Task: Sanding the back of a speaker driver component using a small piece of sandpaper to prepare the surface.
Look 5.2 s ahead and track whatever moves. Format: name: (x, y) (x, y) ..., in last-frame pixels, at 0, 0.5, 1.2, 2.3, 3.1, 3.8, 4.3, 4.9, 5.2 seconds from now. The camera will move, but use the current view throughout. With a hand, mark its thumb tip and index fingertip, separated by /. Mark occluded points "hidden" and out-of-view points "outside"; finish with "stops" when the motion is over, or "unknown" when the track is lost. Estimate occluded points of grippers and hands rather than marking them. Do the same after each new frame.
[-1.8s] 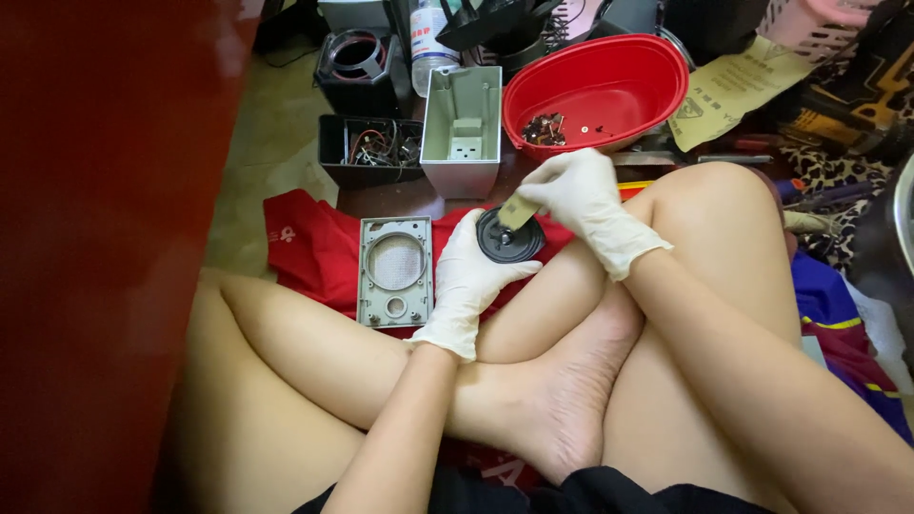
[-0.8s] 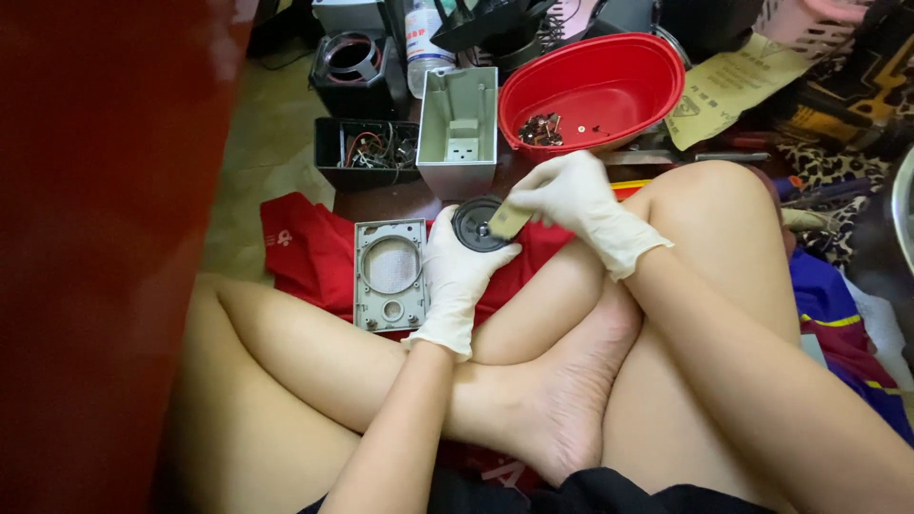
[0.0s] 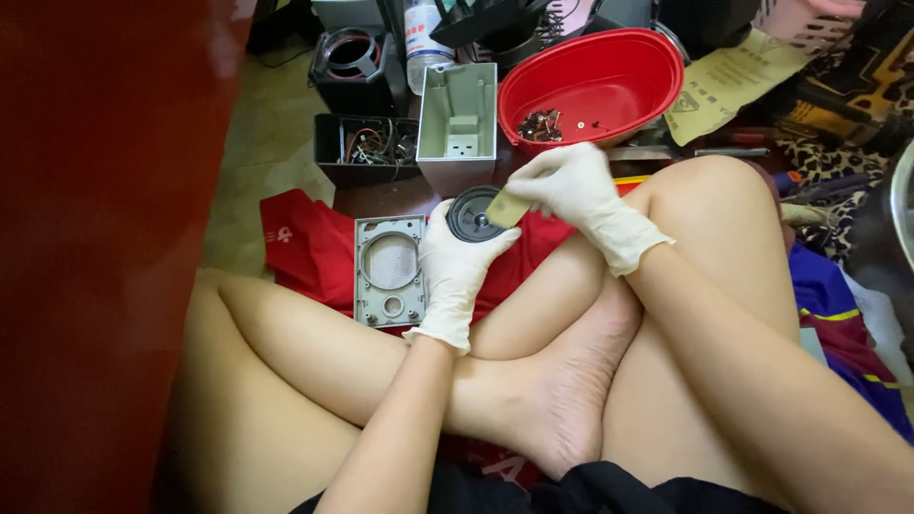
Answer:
round black speaker driver: (477, 216) (474, 214) (479, 215) (493, 217) (506, 225) (514, 232) (513, 233) (511, 230) (517, 239)
small tan piece of sandpaper: (507, 208) (511, 200) (510, 198) (520, 184) (519, 188) (517, 191) (512, 202) (510, 203) (511, 211)
left hand: (523, 238)/(464, 203) (520, 230)/(459, 202) (523, 234)/(465, 200) (533, 241)/(475, 201) (544, 255)/(491, 205) (547, 266)/(502, 213) (548, 263)/(505, 223) (548, 260)/(502, 213) (545, 270)/(482, 213)
right hand: (513, 189)/(515, 175) (516, 182)/(520, 168) (518, 181)/(523, 165) (535, 168)/(537, 157) (529, 167)/(535, 157) (528, 175)/(532, 163) (520, 185)/(523, 172) stops

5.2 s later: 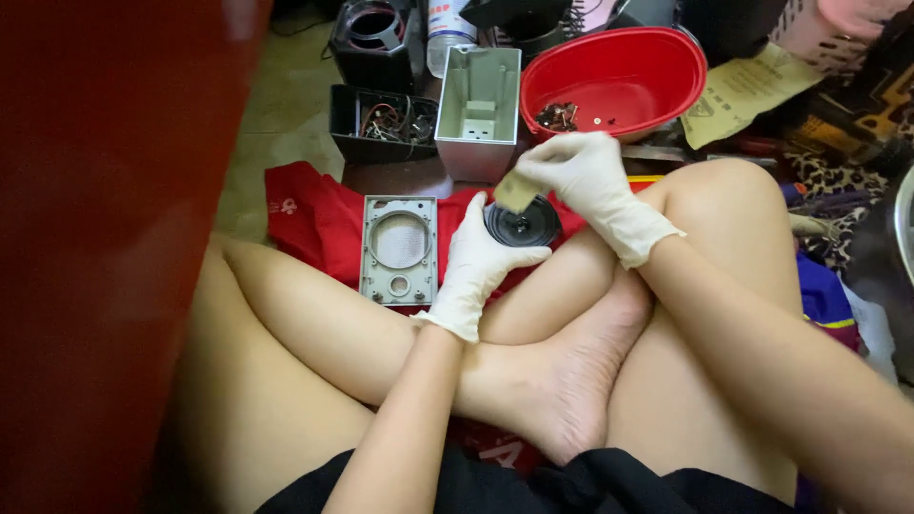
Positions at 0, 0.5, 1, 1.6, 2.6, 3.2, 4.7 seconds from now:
small tan piece of sandpaper: (517, 191) (507, 198) (503, 215) (511, 220) (513, 203) (503, 228) (507, 208)
left hand: (548, 254)/(485, 193) (541, 256)/(500, 220) stops
right hand: (521, 166)/(526, 150) (509, 176)/(511, 161) (500, 196)/(504, 180) (501, 203)/(504, 184) (506, 186)/(512, 169) (491, 222)/(490, 196) (498, 196)/(503, 177)

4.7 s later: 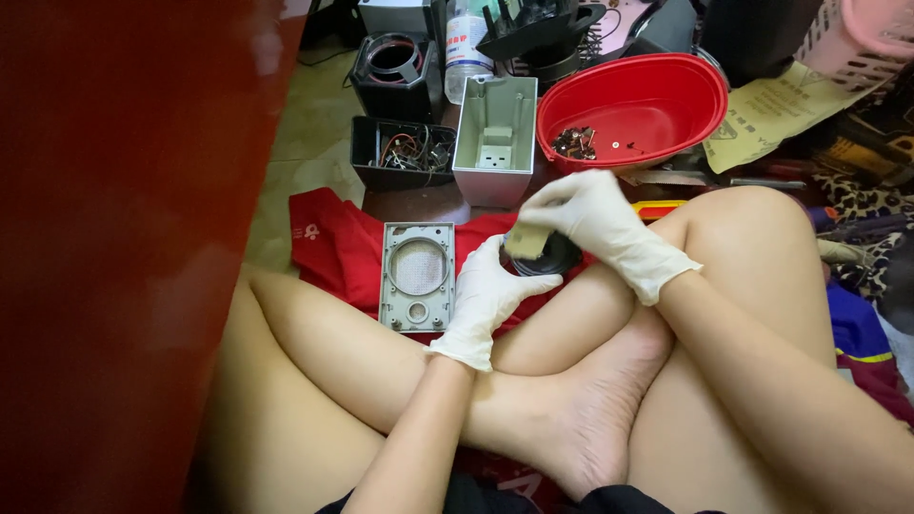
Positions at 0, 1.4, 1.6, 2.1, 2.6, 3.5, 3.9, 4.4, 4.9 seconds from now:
small tan piece of sandpaper: (527, 238) (526, 226) (524, 246) (522, 242) (524, 225) (519, 235) (523, 222) (530, 213) (531, 210)
right hand: (518, 228)/(523, 209) (527, 213)/(531, 198) (515, 236)/(516, 218) (513, 230)/(513, 214) (520, 215)/(522, 196) (513, 228)/(512, 207) (520, 214)/(519, 195) (530, 202)/(531, 182) (532, 202)/(531, 184)

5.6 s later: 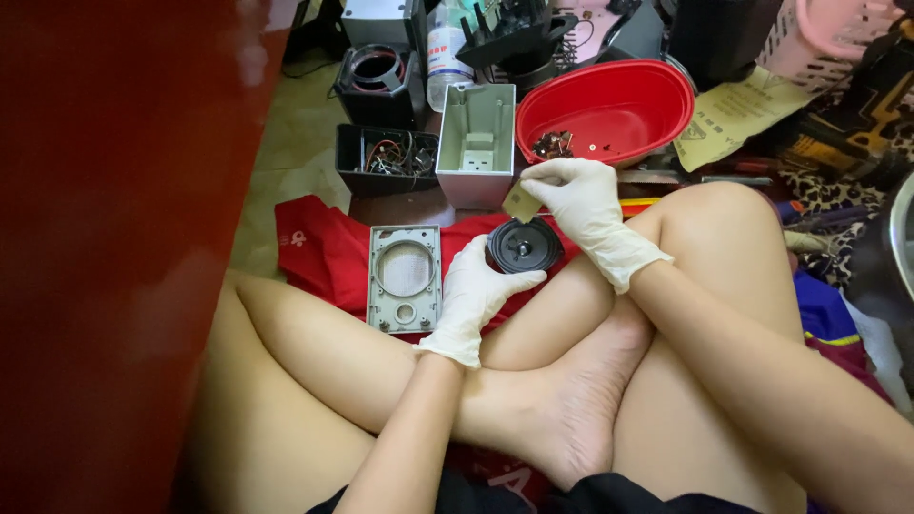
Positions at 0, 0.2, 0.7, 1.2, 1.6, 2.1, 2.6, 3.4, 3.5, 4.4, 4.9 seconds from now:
small tan piece of sandpaper: (523, 203) (526, 199) (522, 204) (525, 204) (522, 213) (524, 201) (529, 203) (529, 210) (528, 215) (531, 220) (534, 234)
left hand: (547, 280)/(509, 251) (550, 282)/(509, 253) (551, 283)/(512, 255) (550, 284)/(511, 255) (548, 284)/(509, 254) (548, 284)/(506, 243) (548, 274)/(500, 214) (548, 276)/(483, 207) (546, 271)/(484, 209) (547, 284)/(497, 244) (552, 278)/(494, 233)
right hand: (525, 191)/(525, 173) (528, 186)/(530, 169) (524, 195)/(524, 176) (528, 189)/(530, 171) (523, 196)/(525, 179) (525, 186)/(528, 170) (532, 184)/(536, 168) (527, 195)/(531, 180) (524, 202)/(525, 185) (533, 206)/(535, 187) (536, 223)/(538, 208)

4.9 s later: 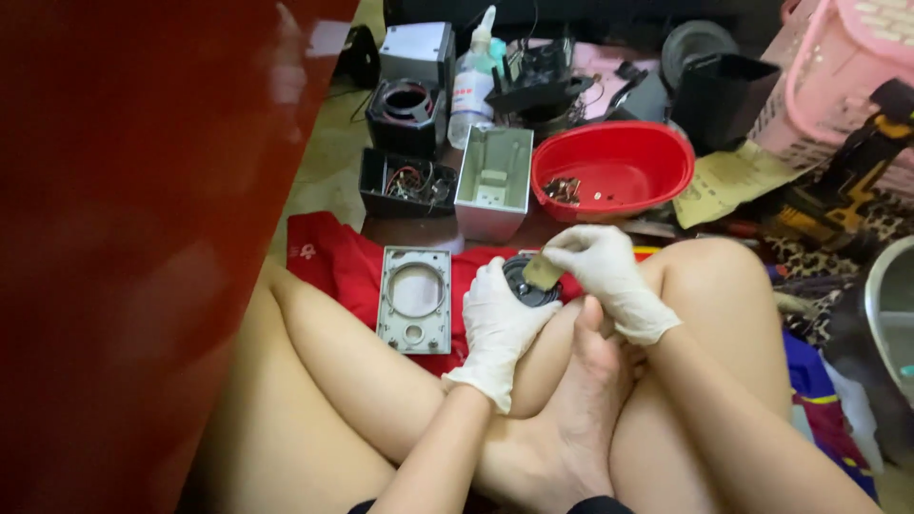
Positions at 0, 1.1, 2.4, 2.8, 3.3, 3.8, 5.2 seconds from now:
right hand: (546, 262)/(548, 248) (553, 242)/(555, 231) (536, 271)/(534, 256) (542, 262)/(544, 251) (537, 264)/(538, 253) (543, 269)/(546, 255) (540, 272)/(541, 260)

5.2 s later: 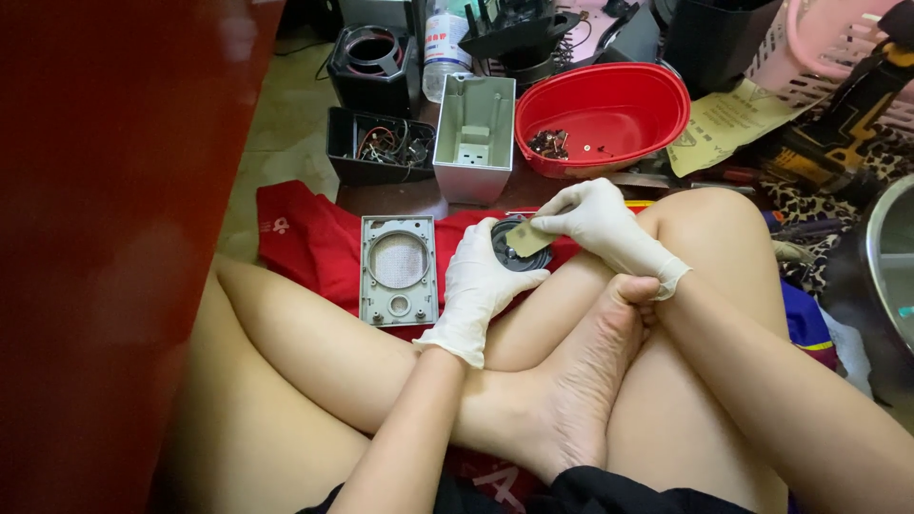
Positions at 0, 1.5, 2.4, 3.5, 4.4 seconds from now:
small tan piece of sandpaper: (528, 238) (525, 236) (525, 235) (528, 214) (541, 205)
right hand: (533, 229)/(534, 216) (531, 225)/(532, 213) (533, 228)/(537, 215) (537, 211)/(543, 198) (550, 199)/(545, 178)

